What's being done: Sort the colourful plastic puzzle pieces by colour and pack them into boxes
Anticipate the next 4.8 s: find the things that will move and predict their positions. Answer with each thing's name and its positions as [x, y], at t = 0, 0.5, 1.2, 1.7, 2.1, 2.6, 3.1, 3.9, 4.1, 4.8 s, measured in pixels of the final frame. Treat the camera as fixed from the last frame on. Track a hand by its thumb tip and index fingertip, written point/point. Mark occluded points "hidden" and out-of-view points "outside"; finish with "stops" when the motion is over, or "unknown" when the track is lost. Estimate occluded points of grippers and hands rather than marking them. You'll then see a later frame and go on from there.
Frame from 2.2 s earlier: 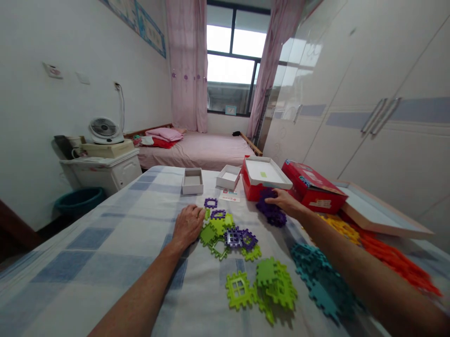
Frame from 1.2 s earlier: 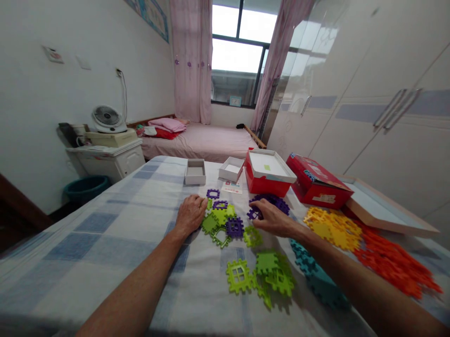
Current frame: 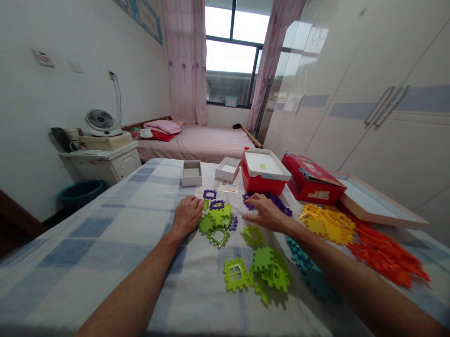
purple window puzzle piece: [233, 223] [241, 218] hidden hidden hidden hidden hidden hidden hidden hidden
purple frame puzzle piece: [217, 204] [217, 204] [213, 204] [217, 190] [207, 192] [244, 191] hidden hidden hidden hidden
purple frame puzzle piece: [210, 194] [210, 194] [210, 194] [210, 194] [210, 194] [210, 194] [210, 194] [244, 191] hidden hidden
purple cut-out puzzle piece: hidden hidden hidden hidden hidden hidden [194, 231] [194, 231] [194, 231] [212, 237]
bunch of green puzzle pieces: [269, 271] [269, 271] [269, 271] [269, 271] [269, 271] [269, 271] [269, 271] [269, 271] [269, 271] [258, 252]
left hand: [201, 203]/[202, 206] [202, 202]/[202, 206] [204, 203]/[206, 207] [203, 204]/[206, 207] [204, 200]/[205, 206] [203, 204]/[206, 208] [192, 199]/[190, 198] [208, 201]/[211, 201] [217, 204]/[219, 210] [222, 239]/[220, 231]
right hand: [244, 217]/[244, 204] [252, 225]/[247, 215] [214, 210]/[214, 201] [217, 195]/[216, 186] [210, 201]/[210, 192] [246, 192]/[241, 186] [214, 199]/[209, 190] [246, 195]/[243, 189] [273, 202]/[269, 191] [260, 280]/[266, 243]

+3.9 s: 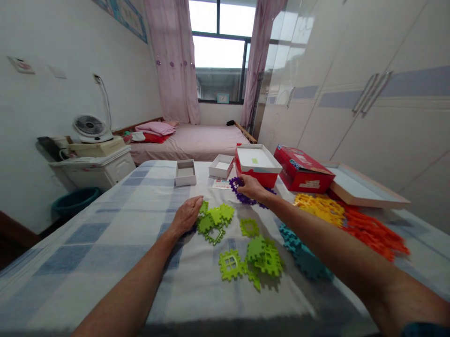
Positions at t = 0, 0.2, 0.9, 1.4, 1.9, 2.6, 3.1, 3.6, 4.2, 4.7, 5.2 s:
purple cut-out puzzle piece: [191, 228] [191, 228] [208, 232] [202, 233] [219, 212] [231, 192] hidden hidden hidden hidden hidden
bunch of green puzzle pieces: [263, 256] [263, 256] [252, 242] [249, 240] [250, 240] [247, 241] [242, 243] stops
left hand: [201, 198]/[205, 198] [210, 200]/[213, 206] [216, 232]/[215, 226] [212, 243]/[208, 226] [229, 218]/[225, 206] [243, 190]/[237, 181] [201, 191]/[197, 190] [200, 192]/[196, 192] [200, 194]/[197, 195] stops
right hand: [238, 190]/[236, 184] [264, 194]/[260, 184] [254, 268]/[258, 233] [260, 257]/[264, 230] [265, 257]/[265, 234] [263, 259]/[263, 235] unknown

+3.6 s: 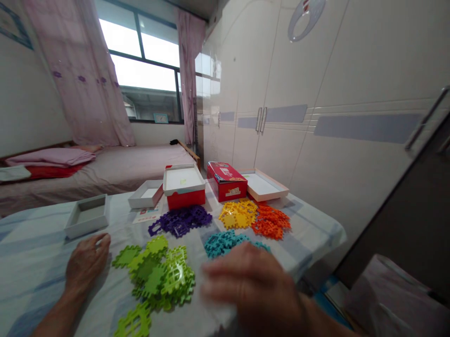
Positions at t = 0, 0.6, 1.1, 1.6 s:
right hand: [239, 251]/[219, 240] [261, 198]/[258, 190] [266, 191]/[265, 191] [264, 191]/[262, 185]

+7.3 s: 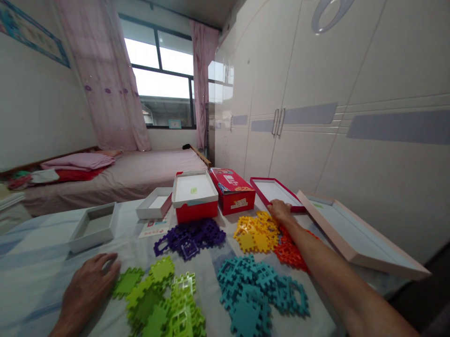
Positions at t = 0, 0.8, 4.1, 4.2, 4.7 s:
red box lid with white inside: [277, 194] [245, 171] [212, 179] stops
handful of orange puzzle pieces: hidden hidden [314, 234] [315, 232] [270, 198]
right hand: [271, 206]/[270, 209] [246, 190]/[247, 194] [328, 224]/[325, 225] [330, 223]/[328, 224] [291, 191]/[297, 192]

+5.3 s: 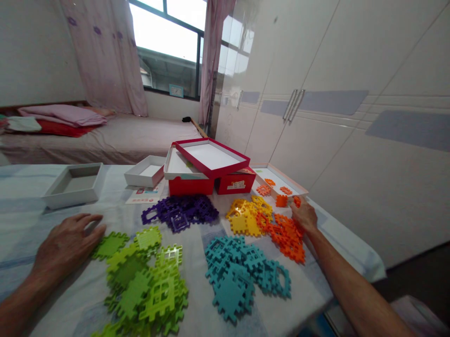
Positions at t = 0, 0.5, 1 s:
orange puzzle piece: [296, 201] [281, 198] [284, 180]
right hand: [293, 202]/[293, 197] [278, 200]/[278, 193] [280, 178]/[287, 169]

